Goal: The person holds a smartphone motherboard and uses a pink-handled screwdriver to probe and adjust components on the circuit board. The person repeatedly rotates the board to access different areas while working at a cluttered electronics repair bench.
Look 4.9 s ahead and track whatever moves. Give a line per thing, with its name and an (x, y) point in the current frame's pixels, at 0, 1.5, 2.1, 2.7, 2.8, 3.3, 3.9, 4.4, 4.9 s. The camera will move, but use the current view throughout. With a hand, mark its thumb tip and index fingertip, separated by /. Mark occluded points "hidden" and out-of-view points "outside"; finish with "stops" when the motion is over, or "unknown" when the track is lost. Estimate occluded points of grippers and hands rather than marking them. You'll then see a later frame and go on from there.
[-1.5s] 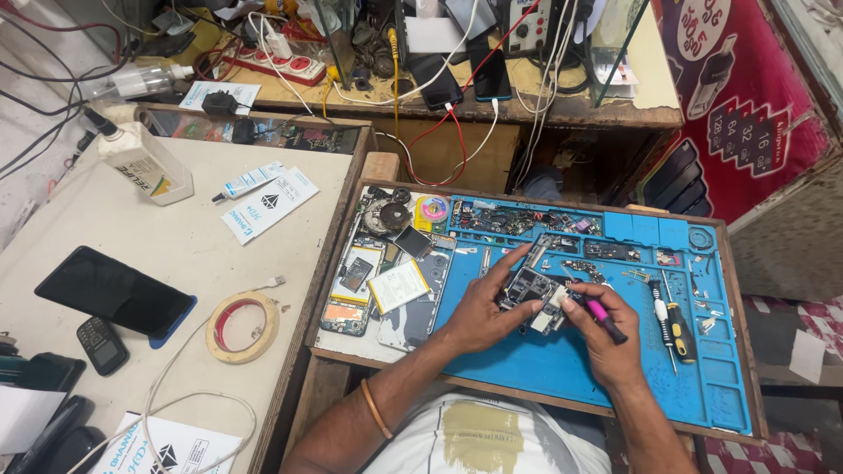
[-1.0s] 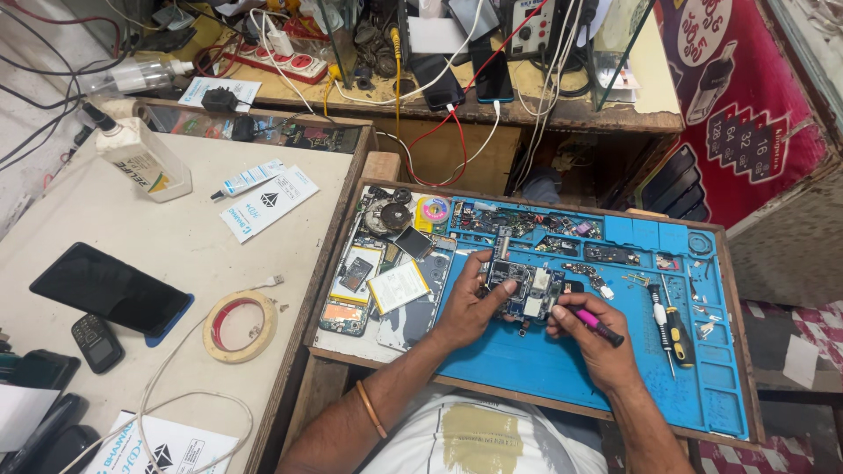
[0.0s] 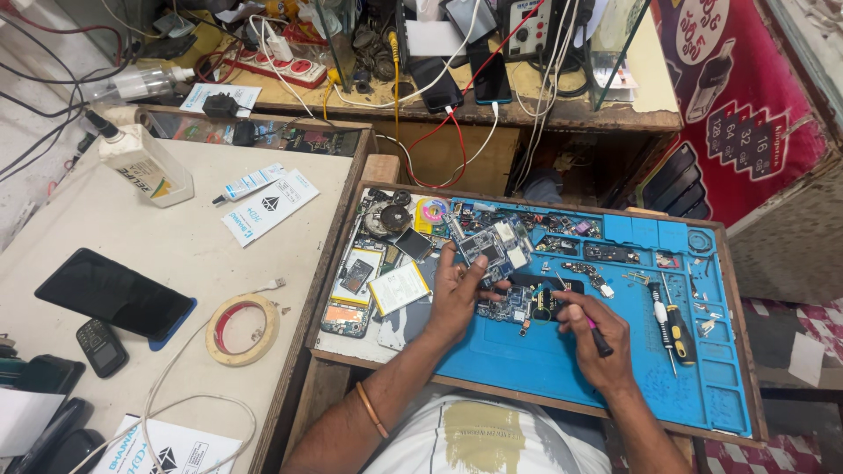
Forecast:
blue smartphone motherboard: (493, 252) (536, 286) (516, 274) (502, 273) (497, 274) (497, 263) (510, 263) (518, 267) (521, 280)
pink-handled screwdriver: (590, 324) (597, 319) (596, 309) (588, 329) (587, 340) (590, 341) (582, 338) (581, 328) (566, 353)
left hand: (482, 258)/(476, 241) (514, 290)/(518, 272) (521, 276)/(522, 276) (507, 271)/(511, 268) (503, 274)/(506, 273) (507, 275)/(506, 270) (508, 281)/(516, 276) (506, 280)/(527, 282) (506, 285)/(525, 291)
right hand: (570, 307)/(557, 294) (571, 305)/(564, 298) (576, 296)/(572, 287) (570, 317)/(566, 291) (568, 327)/(563, 302) (569, 326)/(561, 304) (565, 326)/(564, 299) (563, 318)/(564, 291) (547, 345)/(540, 318)

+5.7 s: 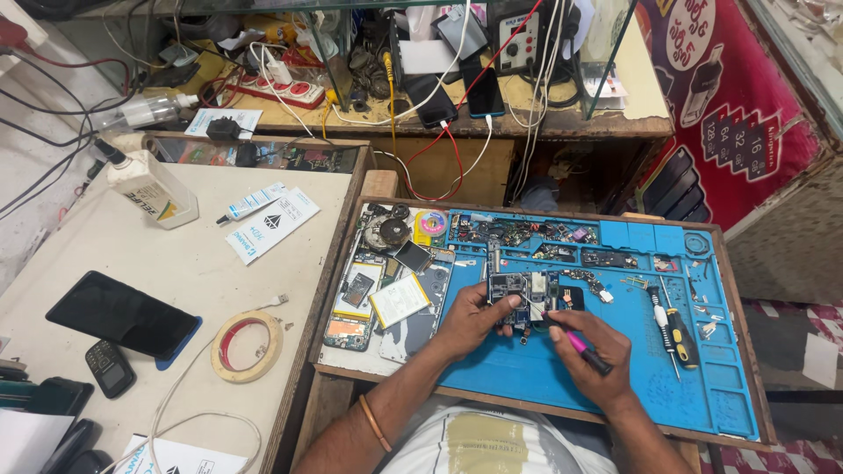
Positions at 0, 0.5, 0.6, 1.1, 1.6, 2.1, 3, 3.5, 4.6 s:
blue smartphone motherboard: (522, 296) (516, 294) (509, 289) (528, 307) (526, 298) (494, 270) (508, 295) (497, 280) (494, 282)
pink-handled screwdriver: (576, 342) (569, 346) (563, 351) (596, 328) (579, 351) (608, 348) (597, 338) (546, 360) (560, 350)
left hand: (515, 300)/(521, 301) (511, 299)/(515, 295) (510, 296)/(510, 291) (522, 324)/(518, 285) (539, 347)/(516, 257) (457, 258)/(521, 253) (468, 268)/(536, 285) (460, 271)/(518, 262) (512, 311)/(495, 247)
right hand: (555, 332)/(556, 314) (545, 336)/(547, 317) (542, 342)/(540, 326) (569, 318)/(573, 298) (549, 335)/(556, 319) (580, 327)/(581, 316) (581, 328)/(582, 305) (530, 356)/(527, 329) (542, 347)/(536, 324)

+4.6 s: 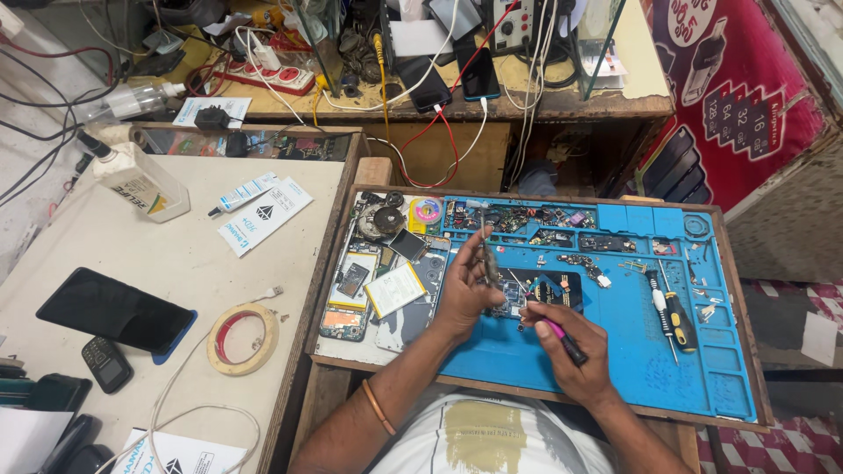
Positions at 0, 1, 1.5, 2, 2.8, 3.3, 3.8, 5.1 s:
blue smartphone motherboard: (490, 265) (517, 270) (512, 267) (514, 269) (495, 267) (494, 261) (510, 277) (520, 281)
pink-handled screwdriver: (556, 330) (579, 319) (570, 325) (559, 327) (551, 333) (562, 328) (577, 303) (577, 312)
left hand: (507, 292)/(491, 230) (500, 273)/(501, 249) (496, 270)/(498, 248) (500, 270)/(501, 249) (492, 262)/(489, 257) (487, 256)/(488, 248) (500, 268)/(506, 263) (485, 265)/(506, 273)
right hand: (538, 328)/(532, 305) (562, 309)/(566, 285) (554, 314)/(552, 290) (545, 318)/(542, 294) (535, 327)/(530, 303) (546, 320)/(542, 298) (557, 302)/(562, 280) (556, 305)/(550, 303)

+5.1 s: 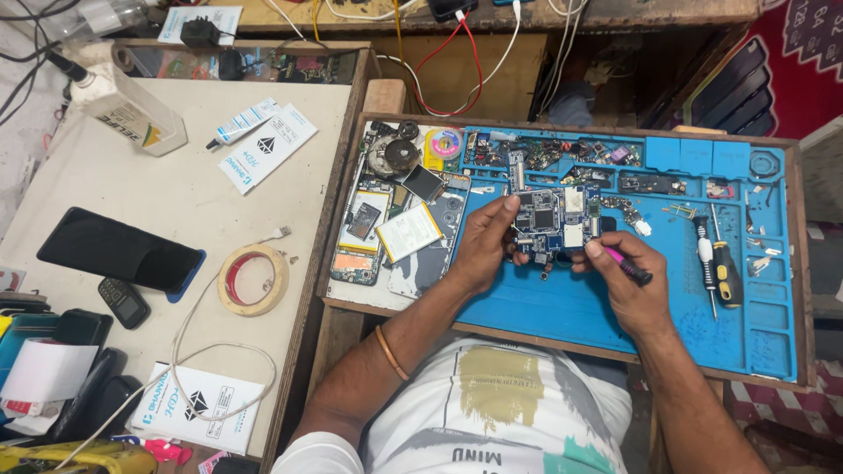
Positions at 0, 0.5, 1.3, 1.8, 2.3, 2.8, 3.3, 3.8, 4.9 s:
blue smartphone motherboard: (552, 220) (548, 239) (545, 236) (545, 232) (548, 234) (538, 229) (521, 212) (514, 219) (506, 202)
pink-handled screwdriver: (615, 255) (608, 245) (601, 249) (597, 249) (596, 246) (599, 244) (598, 263) (576, 266) (591, 248)
left hand: (512, 202)/(536, 211) (515, 202)/(537, 216) (513, 203)/(538, 212) (502, 201)/(535, 208) (496, 203)/(556, 192) (486, 199)/(559, 185) (502, 224)/(540, 181) (516, 252)/(523, 166) (464, 186)/(515, 161)
right hand: (591, 248)/(584, 245) (570, 276)/(595, 215) (564, 279)/(592, 220) (561, 278)/(589, 219) (563, 277)/(588, 219) (568, 273)/(597, 217) (586, 266)/(583, 234) (560, 272)/(555, 242) (595, 257)/(580, 225)

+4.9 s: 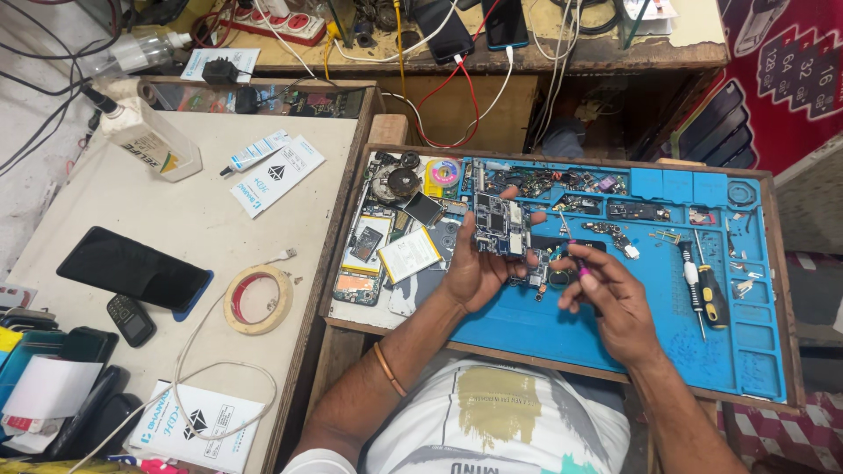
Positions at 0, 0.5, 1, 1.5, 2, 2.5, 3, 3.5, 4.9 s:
blue smartphone motherboard: (502, 226) (508, 234) (523, 246) (542, 258) (531, 246) (526, 247) (530, 257) (560, 245) (560, 243)
pink-handled screwdriver: (584, 271) (616, 278) (632, 285) (614, 304) (605, 308) (612, 305) (596, 308) (627, 286) (630, 283)
left hand: (463, 211)/(511, 190) (465, 208)/(528, 201) (506, 237)/(532, 205) (542, 288)/(553, 221) (535, 273)/(533, 203) (521, 261)/(517, 191) (544, 283)/(534, 230) (537, 254)/(530, 209) (525, 243)/(543, 255)
right hand: (587, 279)/(573, 250) (591, 279)/(583, 265) (600, 282)/(601, 271) (586, 290)/(581, 268) (577, 296)/(571, 274) (582, 290)/(573, 273) (557, 301)/(562, 279) (601, 266)/(592, 261) (601, 262)/(589, 258)

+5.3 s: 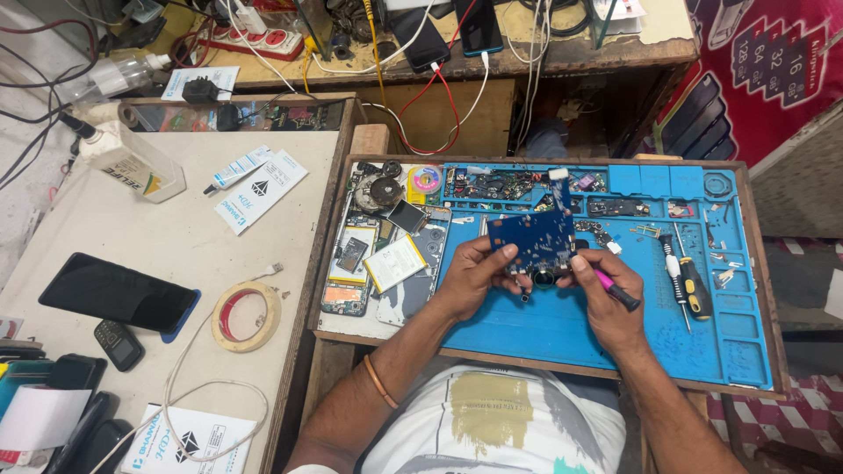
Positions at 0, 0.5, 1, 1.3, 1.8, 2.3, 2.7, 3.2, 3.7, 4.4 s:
blue smartphone motherboard: (532, 241) (508, 222) (515, 225) (517, 227) (523, 233) (509, 256) (485, 247) (502, 258) (496, 253) (494, 250)
pink-handled screwdriver: (605, 279) (583, 294) (576, 292) (582, 291) (606, 274) (559, 308) (552, 316) (557, 305) stops
left hand: (511, 248)/(523, 249) (498, 238)/(508, 231) (505, 245)/(514, 237) (506, 248)/(515, 238) (509, 250)/(517, 239) (531, 294)/(491, 206) (452, 227)/(514, 221) (459, 229)/(529, 225) (452, 223)/(524, 220) (446, 218)/(519, 217)
right hand: (576, 262)/(566, 258) (562, 282)/(568, 256) (553, 280)/(558, 257) (559, 276)/(563, 256) (583, 265)/(578, 249) (535, 294)/(537, 278) (530, 307)/(524, 286) (537, 295)/(541, 268) (528, 305)/(531, 280) (532, 298)/(537, 272)

